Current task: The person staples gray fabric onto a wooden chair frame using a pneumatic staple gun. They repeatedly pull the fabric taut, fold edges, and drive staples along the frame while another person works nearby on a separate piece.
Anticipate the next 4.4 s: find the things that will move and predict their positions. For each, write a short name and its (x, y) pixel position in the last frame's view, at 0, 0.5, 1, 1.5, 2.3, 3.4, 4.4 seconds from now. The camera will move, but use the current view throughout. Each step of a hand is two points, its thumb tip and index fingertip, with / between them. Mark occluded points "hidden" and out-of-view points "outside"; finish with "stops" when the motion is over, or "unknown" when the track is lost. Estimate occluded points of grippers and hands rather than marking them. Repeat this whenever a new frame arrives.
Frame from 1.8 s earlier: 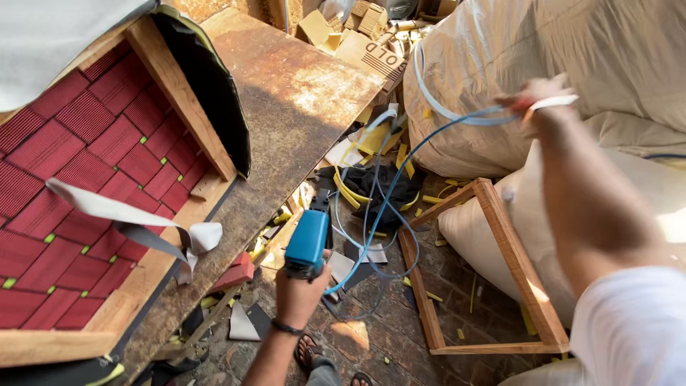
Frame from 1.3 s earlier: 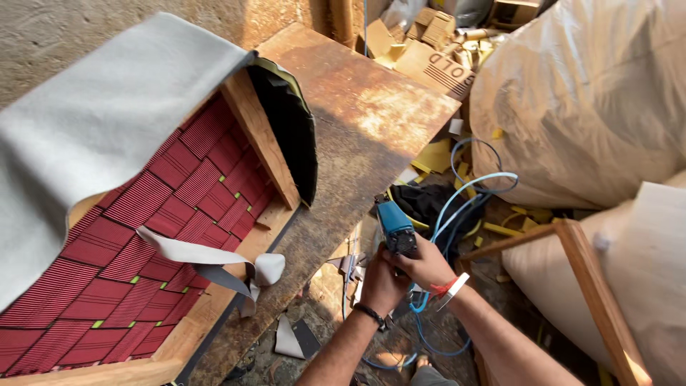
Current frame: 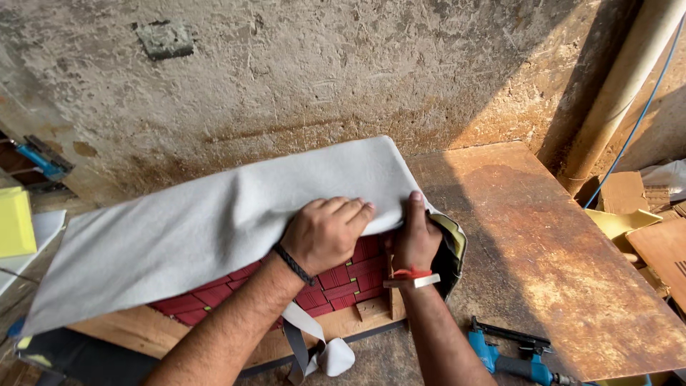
blue pneumatic staple gun: (508, 357) (508, 357) (508, 357) (508, 357) (513, 351) (451, 248) (401, 325)
wooden chair frame with gray fabric and red webbing: (241, 263) (250, 248) (253, 253) (273, 248) (273, 253) (248, 253) (251, 250)
left hand: (363, 213)/(368, 208) (386, 249)/(380, 218) (404, 193)/(410, 161) (412, 213)/(418, 170) (412, 215)/(425, 170) (396, 216)/(432, 162) (386, 213)/(388, 164)
right hand: (418, 194)/(399, 211) (420, 228)/(415, 224) (406, 226)/(401, 223) (426, 214)/(410, 211) (468, 341)/(475, 324) (437, 271)/(448, 252) (403, 350)/(408, 333)

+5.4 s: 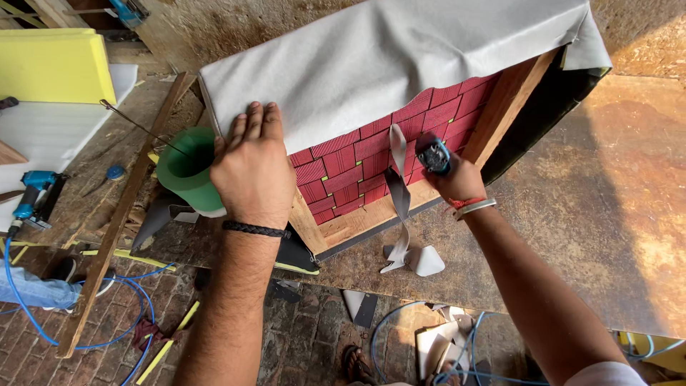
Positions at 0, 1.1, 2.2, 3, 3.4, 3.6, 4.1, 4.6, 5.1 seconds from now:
blue pneumatic staple gun: (434, 157) (385, 239) (385, 239) (385, 239) (385, 239) (416, 237) (444, 235) (380, 208) (318, 199)
wooden chair frame with gray fabric and red webbing: (381, 134) (396, 103) (384, 108) (379, 104) (384, 106) (386, 107) (373, 110) (381, 105) (389, 109)
left hand: (274, 134)/(271, 104) (256, 160)/(235, 154) (269, 120)/(281, 100) (269, 188)/(258, 174) (282, 147)/(274, 106) (278, 158)/(272, 106) (271, 158)/(266, 99) (267, 167)/(273, 99) (261, 173)/(278, 102)
right hand: (425, 175)/(438, 161) (279, 133)/(262, 120) (295, 163)/(280, 150) (295, 160)/(288, 151) (301, 157)/(303, 160) (342, 184)/(353, 186) (433, 262)/(455, 222) (387, 235)/(383, 188) (349, 218)/(335, 172)

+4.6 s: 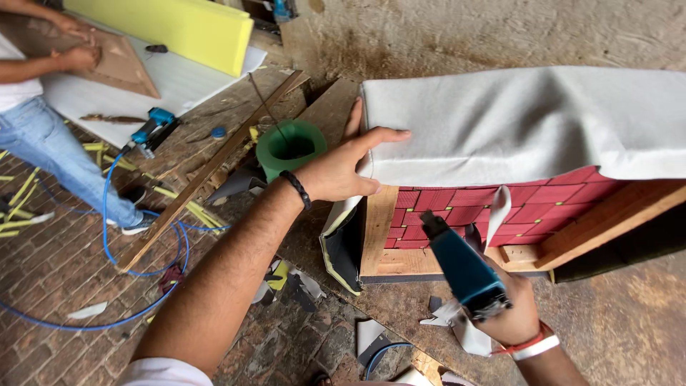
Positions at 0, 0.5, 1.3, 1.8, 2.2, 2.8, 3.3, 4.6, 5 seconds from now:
blue pneumatic staple gun: (468, 273) (416, 241) (541, 343) (557, 338) stops
wooden chair frame with gray fabric and red webbing: (514, 177) (522, 184) (516, 196) (530, 203) (533, 193) (490, 183) (470, 150) (420, 165) (502, 166)
left hand: (374, 191)/(408, 135) (365, 194)/(412, 139) (352, 202)/(375, 157) (353, 229)/(371, 187) (361, 226)/(377, 185) (369, 221)/(344, 177) (391, 294)/(388, 299) (579, 95)/(612, 65) (621, 164)/(642, 142)
right hand: (459, 300)/(473, 253) (431, 269)/(436, 220) (527, 360)/(530, 324) (564, 237)/(590, 171) (547, 196)/(529, 145) (547, 141)/(524, 100) (499, 80)/(484, 49) (425, 251)/(423, 258) (660, 221)/(600, 214)

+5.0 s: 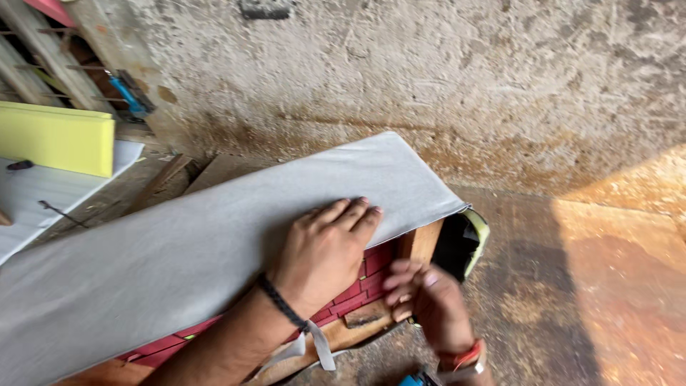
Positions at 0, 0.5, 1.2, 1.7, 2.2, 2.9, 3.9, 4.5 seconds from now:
wooden chair frame with gray fabric and red webbing: (236, 273) (269, 286) (280, 284) (283, 284) (273, 286) (277, 276) (276, 268) (291, 266)
left hand: (360, 236)/(373, 211) (378, 213)/(379, 217) (388, 229)/(396, 218) (399, 226)/(406, 225) (432, 250)/(420, 251) (429, 252)/(416, 254) (397, 117)/(382, 134) (455, 233)/(448, 213)
right hand: (429, 272)/(395, 271) (468, 202)/(442, 225) (448, 240)/(456, 217) (474, 287)/(477, 281) (479, 208)/(453, 237) (466, 237)/(441, 250) (460, 237)/(442, 254) (458, 245)/(440, 250)

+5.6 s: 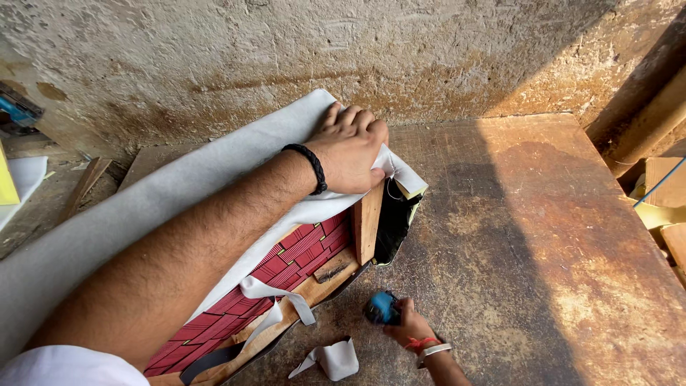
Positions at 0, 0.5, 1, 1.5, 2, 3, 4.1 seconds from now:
blue pneumatic staple gun: (384, 310) (443, 218) (428, 214) (387, 277) (340, 310) outside hidden
wooden chair frame with gray fabric and red webbing: (220, 252) (218, 255) (219, 253) (226, 253) (204, 231) (129, 337) (144, 294)
left hand: (376, 176)/(373, 135) (369, 184)/(375, 134) (350, 183)/(375, 132) (368, 173)/(383, 122) outside outside (56, 360)/(46, 311)
right hand: (388, 329)/(398, 304) (417, 236)/(422, 226) (406, 229)/(411, 219) (394, 300)/(397, 284) (328, 313)/(326, 292) outside/(48, 373) (63, 384)/(26, 379)

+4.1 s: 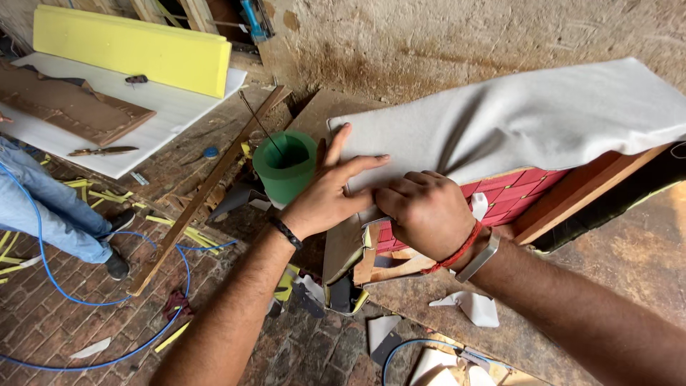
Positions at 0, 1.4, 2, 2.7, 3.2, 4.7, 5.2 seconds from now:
blue pneumatic staple gun: hidden (439, 272) (403, 267) (526, 315) (639, 303) stops
wooden chair frame with gray fabric and red webbing: (488, 172) (481, 174) (479, 179) (493, 181) (493, 174) (499, 186) (479, 172)
left hand: (368, 201)/(384, 163) (352, 209)/(376, 158) (354, 224)/(390, 168) (396, 220)/(375, 159) (476, 145)/(473, 141) (523, 180)/(524, 127) (483, 168)/(505, 112)
right hand: (397, 213)/(383, 198) (440, 278)/(437, 243) (413, 270)/(417, 243) (515, 329)/(522, 295) (554, 190)/(567, 155) (542, 207)/(548, 197) (488, 271)/(494, 261)

